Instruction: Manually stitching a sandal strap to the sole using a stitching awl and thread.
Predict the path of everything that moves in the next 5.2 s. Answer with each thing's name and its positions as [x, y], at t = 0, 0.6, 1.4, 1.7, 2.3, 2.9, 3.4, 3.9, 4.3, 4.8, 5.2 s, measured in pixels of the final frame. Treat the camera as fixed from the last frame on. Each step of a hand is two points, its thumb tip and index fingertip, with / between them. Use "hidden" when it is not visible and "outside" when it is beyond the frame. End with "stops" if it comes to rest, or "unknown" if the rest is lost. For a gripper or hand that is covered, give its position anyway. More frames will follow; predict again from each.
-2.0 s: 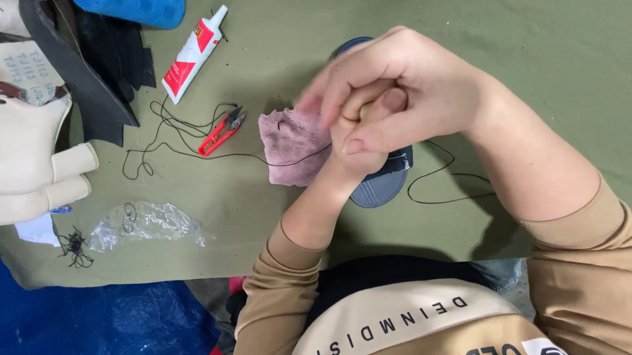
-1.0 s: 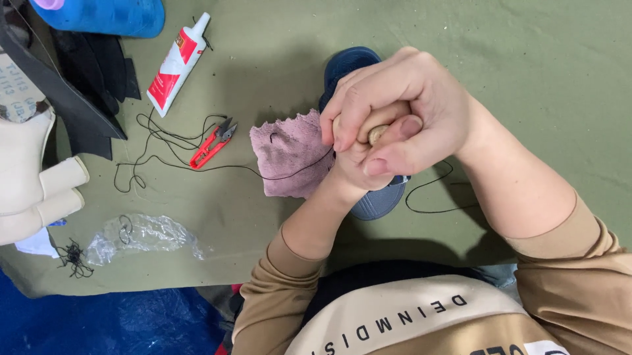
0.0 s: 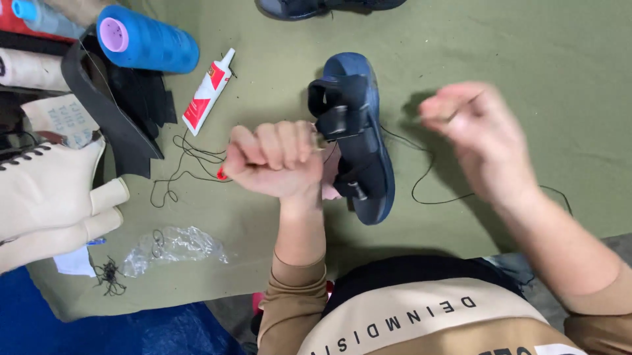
navy blue sandal: [355, 136] [383, 171] [410, 219] [416, 214] [417, 201] [417, 197] [417, 191] [322, 97] [318, 128] [336, 121] [366, 160]
wooden-handled stitching awl: [314, 144] [316, 209] hidden hidden [364, 225] [360, 215] [360, 212] [326, 150] [337, 185] [331, 174] [333, 194]
long black stitching thread: [427, 173] [517, 187] [512, 195] [513, 190] [495, 164] [491, 159] [483, 152] [416, 205] [416, 205] [416, 205] [359, 118]
left hand: [233, 144]/[262, 162] [330, 217]/[317, 194] [355, 243]/[368, 260] [366, 241]/[375, 236] [366, 222]/[369, 241] [367, 227]/[365, 214] [369, 218]/[347, 229] [341, 163]/[343, 143] [328, 203]/[308, 178] [337, 193]/[321, 175] [332, 205]/[330, 186]
right hand: [449, 125]/[443, 97] [417, 206]/[374, 169] [420, 246]/[390, 204] [420, 239]/[394, 199] [423, 222]/[397, 198] [423, 215]/[416, 183] [425, 211]/[400, 195] [405, 65]/[407, 3] [346, 135]/[341, 52] [354, 166]/[376, 113] [388, 161]/[364, 142]

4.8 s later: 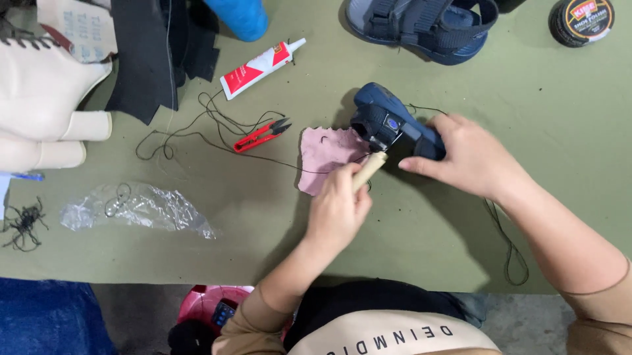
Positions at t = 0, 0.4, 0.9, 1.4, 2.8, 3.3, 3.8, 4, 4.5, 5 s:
navy blue sandal: [397, 123] [419, 161] [425, 178] [434, 180] [443, 186] [448, 182] [446, 178] [445, 181] [428, 162] [403, 187]
wooden-handled stitching awl: [368, 170] [362, 189] [368, 199] [379, 202] [400, 217] [407, 208] [393, 201] [404, 205] [378, 198] [353, 192]
long black stitching thread: [499, 225] [461, 119] [468, 127] [469, 129] [473, 131] [473, 131] [470, 129] [469, 130] [468, 132] [276, 161]
left hand: [364, 190]/[357, 169] [354, 200]/[360, 182] [369, 209]/[366, 189] [376, 205]/[379, 190] [400, 218]/[406, 212] [408, 212]/[411, 204] [402, 201]/[401, 197] [407, 209]/[406, 202] [386, 186]/[380, 180] [369, 192]/[362, 182]
right hand: [400, 165]/[424, 131] [449, 163]/[408, 151] [446, 190]/[406, 159] [451, 189]/[414, 163] [461, 189]/[433, 165] [462, 184]/[426, 163] [455, 186]/[424, 165] [457, 183]/[423, 163] [432, 180]/[417, 149] [459, 133]/[441, 88]

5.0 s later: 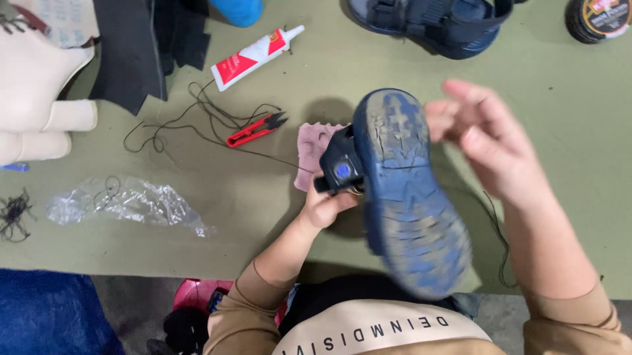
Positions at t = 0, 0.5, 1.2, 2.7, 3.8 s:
navy blue sandal: [403, 187] [382, 205] [388, 203] [437, 216] [464, 208]
long black stitching thread: [492, 209] [492, 209] [492, 209] [521, 237] [537, 249]
left hand: [368, 191]/[360, 181] [343, 198]/[347, 162] [354, 194]/[347, 175] [374, 223]/[380, 205] [406, 211]/[397, 198]
right hand: [466, 138]/[449, 87] [419, 199]/[417, 119] [417, 207]/[419, 116] [465, 216]/[434, 199] [502, 209]/[463, 191]

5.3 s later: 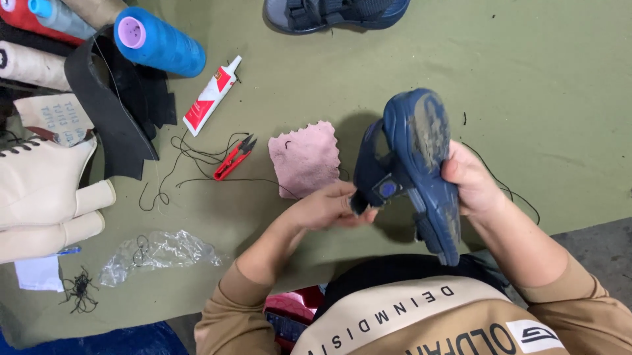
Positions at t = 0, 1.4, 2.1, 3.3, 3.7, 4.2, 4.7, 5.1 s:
navy blue sandal: [417, 173] [426, 149] [428, 152] [431, 146] [436, 145] [436, 144] [448, 154] [452, 175]
wooden-handled stitching awl: hidden [372, 171] hidden [371, 168] [377, 178] [373, 175] [368, 173] [374, 190]
long black stitching thread: [509, 191] [265, 182] [264, 181] [262, 183] [263, 183] [265, 182] [273, 181] [273, 181]
left hand: [365, 196]/[376, 218] [371, 174]/[359, 173] [355, 167]/[353, 163] [371, 178]/[359, 169] [368, 180]/[369, 190] [366, 177]/[362, 170] [365, 180]/[354, 186] [376, 197]/[373, 197]
right hand: [442, 160]/[414, 151] [433, 136]/[418, 125] [433, 141]/[418, 127] [454, 123]/[428, 118] [462, 121]/[433, 116] [454, 183]/[451, 74] [443, 177]/[446, 75] [447, 192]/[435, 102]

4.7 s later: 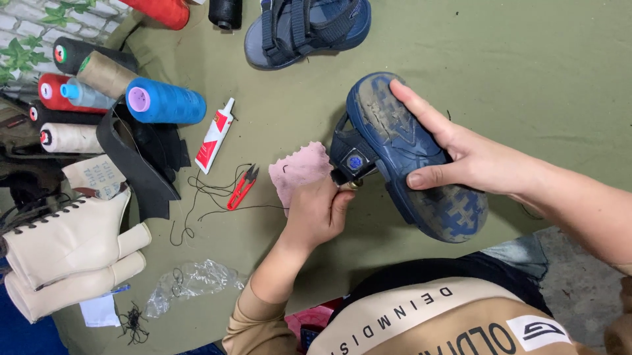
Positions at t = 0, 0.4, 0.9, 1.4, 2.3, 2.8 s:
navy blue sandal: [410, 158] [423, 176] [432, 179] [433, 177] [436, 173] [431, 170]
wooden-handled stitching awl: [351, 184] [358, 200] [363, 201] [372, 201] [376, 194] [378, 192]
left hand: [346, 192]/[341, 198] [360, 207]/[360, 206] [370, 204]/[354, 210] [377, 206]/[373, 209] [387, 196]/[381, 195] [386, 190]/[386, 190]
right hand: [408, 180]/[395, 84] [418, 194]/[396, 109] [427, 198]/[399, 117] [429, 188]/[400, 113] [432, 179]/[401, 113] [425, 180]/[394, 111]

